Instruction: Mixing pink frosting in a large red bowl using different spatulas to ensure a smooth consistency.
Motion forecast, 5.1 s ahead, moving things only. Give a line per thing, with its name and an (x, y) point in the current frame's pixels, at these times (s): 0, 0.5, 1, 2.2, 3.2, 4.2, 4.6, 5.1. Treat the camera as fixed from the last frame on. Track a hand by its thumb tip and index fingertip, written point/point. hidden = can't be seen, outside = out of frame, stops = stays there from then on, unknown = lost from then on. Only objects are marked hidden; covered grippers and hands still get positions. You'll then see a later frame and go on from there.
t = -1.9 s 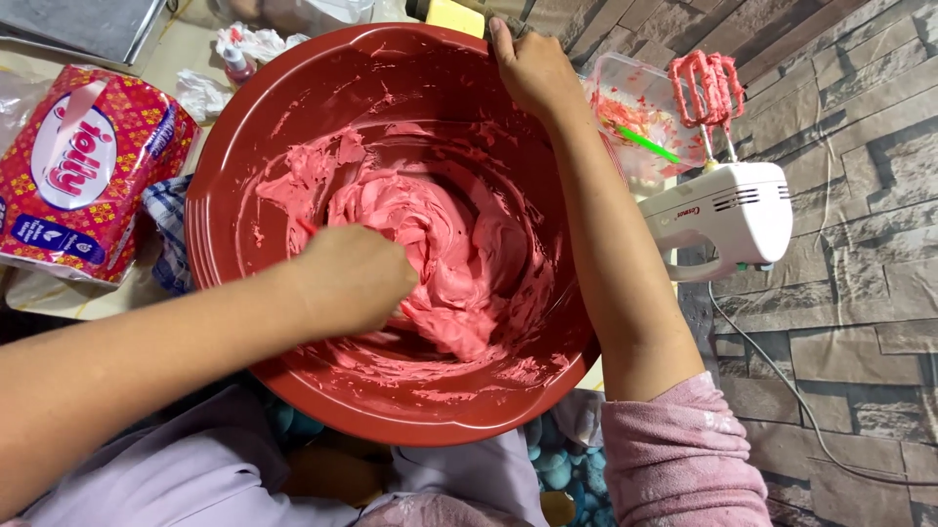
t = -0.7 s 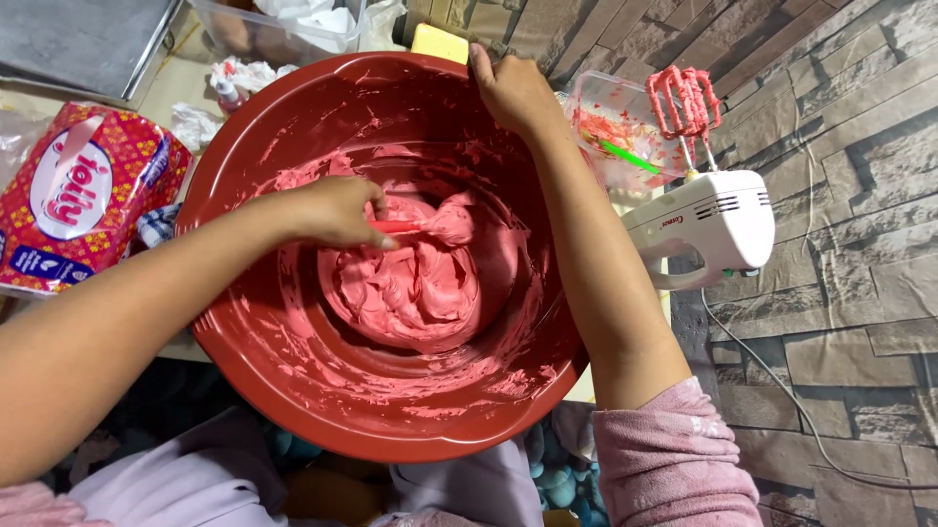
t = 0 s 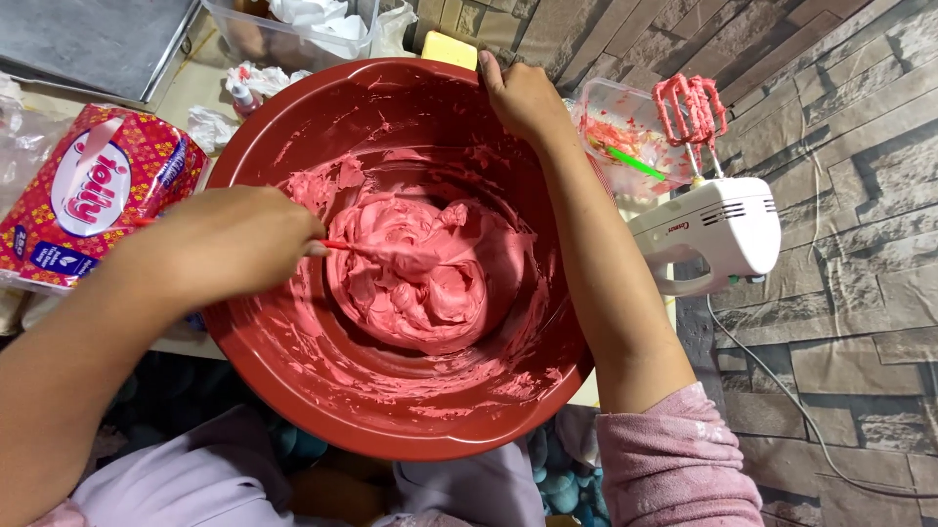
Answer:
red spatula: (349, 247) (331, 217) (395, 228) (334, 246) (342, 221) (415, 227) (347, 229) (310, 319)
left hand: (317, 247)/(281, 266) (279, 230)/(287, 251) (337, 228)/(364, 250) (295, 262)/(287, 283) (272, 215)/(340, 214) (368, 233)/(384, 257) (304, 238)/(315, 251) (263, 324)/(250, 335)

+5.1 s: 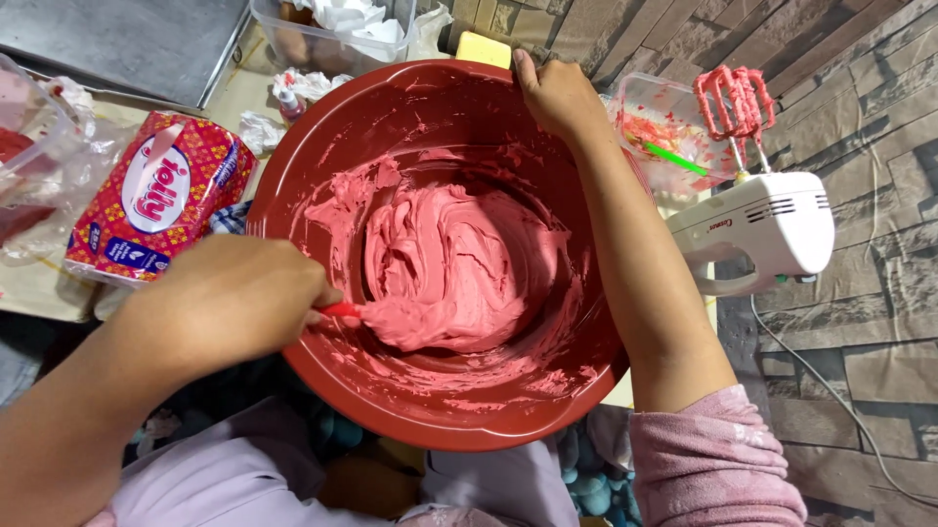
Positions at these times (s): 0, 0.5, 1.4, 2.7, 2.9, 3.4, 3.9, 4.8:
red spatula: (349, 312) (332, 209) (349, 213) (368, 289) (328, 266) (347, 303) (384, 284) (384, 217)
left hand: (306, 315)/(294, 326) (274, 213)/(301, 235) (342, 219)/(348, 223) (344, 299)/(350, 323) (278, 280)/(293, 304) (321, 306)/(327, 306) (335, 252)/(336, 284) (364, 232)/(342, 256)

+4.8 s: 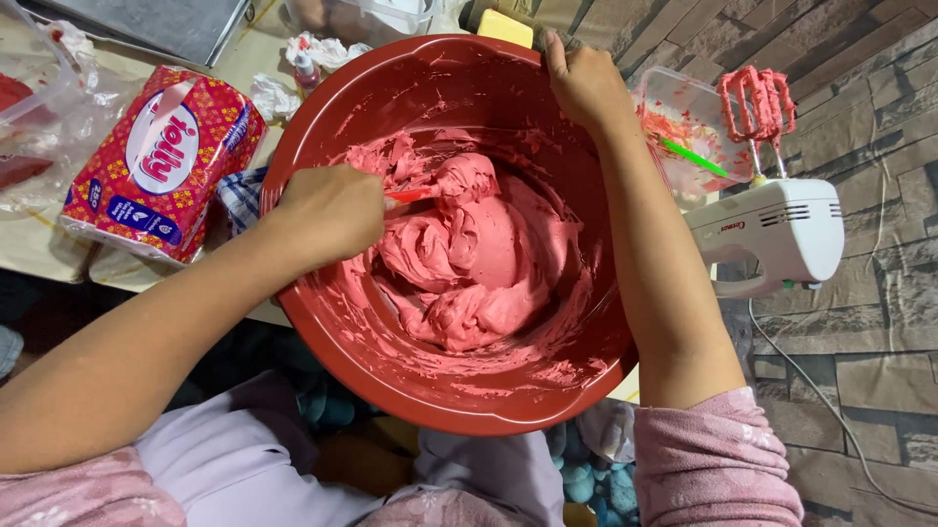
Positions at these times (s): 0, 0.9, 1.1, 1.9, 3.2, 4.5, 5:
red spatula: (403, 195) (405, 211) (411, 246) (342, 269) (433, 203) (383, 250) (365, 291)
left hand: (382, 208)/(358, 231) (393, 228)/(376, 234) (399, 259)/(375, 264) (309, 252)/(300, 278) (389, 211)/(394, 227) (359, 256)/(312, 264) (339, 303)/(294, 305)
right hand: (547, 36)/(577, 91) (547, 36)/(575, 93) (548, 34)/(576, 95) (551, 35)/(558, 104) (554, 32)/(578, 93) unknown

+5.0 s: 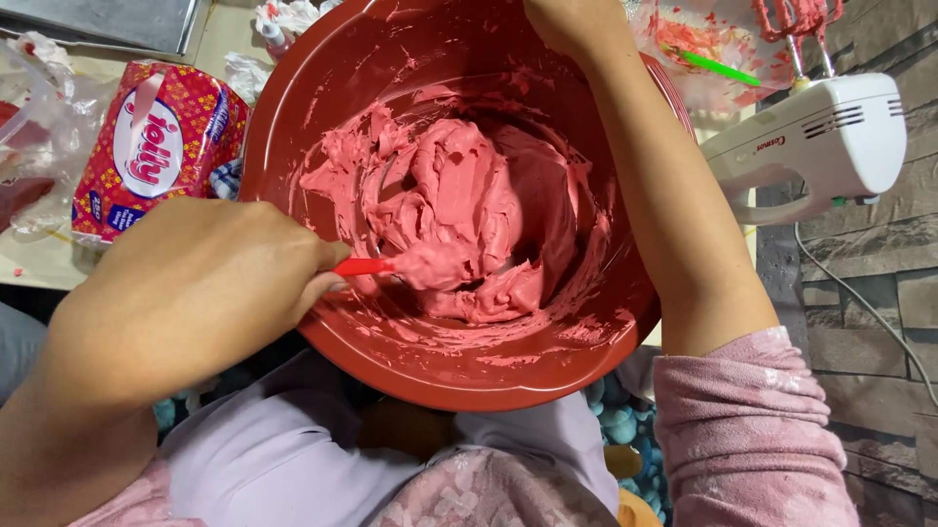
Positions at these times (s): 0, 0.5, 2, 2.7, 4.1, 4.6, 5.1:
red spatula: (363, 266) (429, 256) (420, 235) (309, 195) (439, 165) (441, 152) (444, 162)
green spatula: (705, 63) (705, 63) (705, 63) (705, 63) (705, 63) (712, 50) outside
large red mixing bowl: hidden (468, 200) (475, 213) (482, 215) (471, 230) stops
left hand: (338, 282)/(294, 289) (406, 275)/(407, 260) (378, 276)/(395, 283) (268, 228)/(287, 249) (385, 207)/(407, 172) (408, 216)/(421, 210) (411, 217)/(426, 199)

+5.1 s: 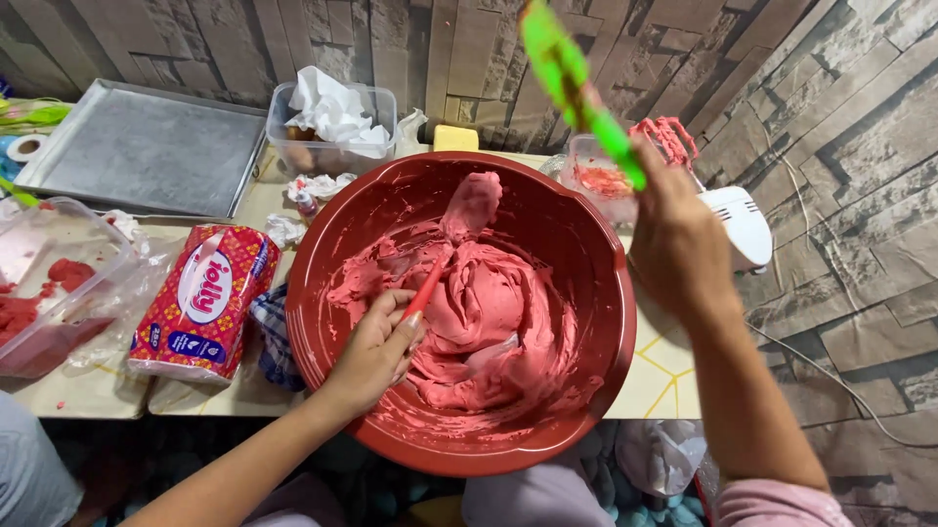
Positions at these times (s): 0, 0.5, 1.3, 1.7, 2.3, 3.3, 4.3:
red spatula: (437, 272) (433, 269) (417, 260) (387, 253) (428, 283) (424, 275) (455, 309)
green spatula: (583, 97) (482, 273) (529, 212) (521, 241) (546, 181) (477, 298) (543, 226)
left hand: (414, 315)/(425, 302) (415, 321)/(420, 292) (394, 326)/(410, 290) (368, 325)/(380, 288) (391, 335)/(405, 300) (391, 332)/(399, 337) (409, 355)/(423, 323)
right hand: (645, 192)/(630, 149) (586, 314)/(524, 290) (596, 282)/(568, 226) (562, 283)/(562, 251) (587, 242)/(588, 215) (571, 322)/(531, 308) (578, 295)/(577, 263)

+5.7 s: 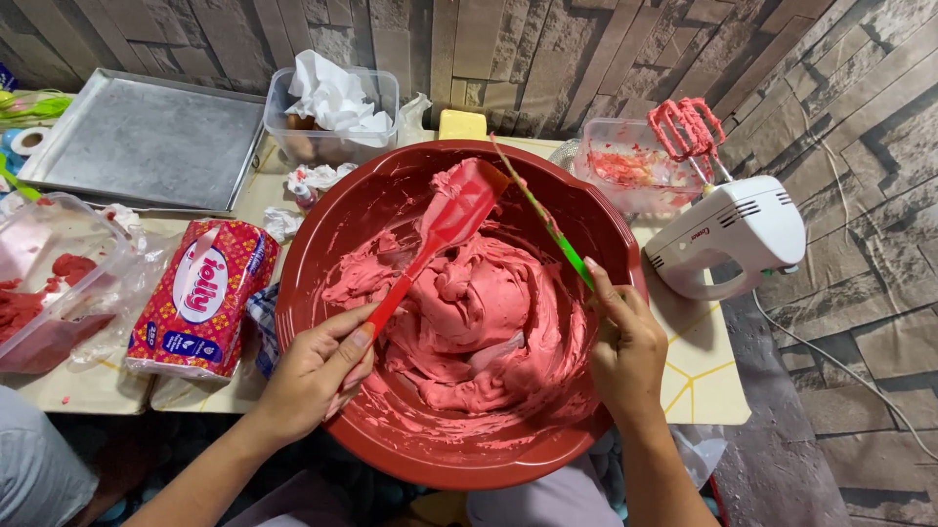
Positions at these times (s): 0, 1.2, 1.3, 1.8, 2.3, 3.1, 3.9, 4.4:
red spatula: (412, 274) (427, 296) (433, 294) (452, 318) (400, 266) (427, 293) (446, 311) (403, 257)
green spatula: (548, 224) (517, 245) (542, 229) (551, 228) (532, 244) (524, 240) (542, 231) (549, 223)
left hand: (367, 336)/(393, 298) (381, 352)/(404, 313) (384, 354)/(406, 316) (402, 369)/(418, 330) (368, 335)/(379, 288) (390, 347)/(402, 304) (400, 362)/(415, 318) (366, 327)/(375, 285)
right hand: (618, 327)/(595, 264) (607, 335)/(572, 284) (613, 339)/(591, 271) (597, 310)/(598, 265) (588, 309)/(579, 285) (596, 320)/(576, 274) (581, 304)/(583, 266) (590, 308)/(593, 274)

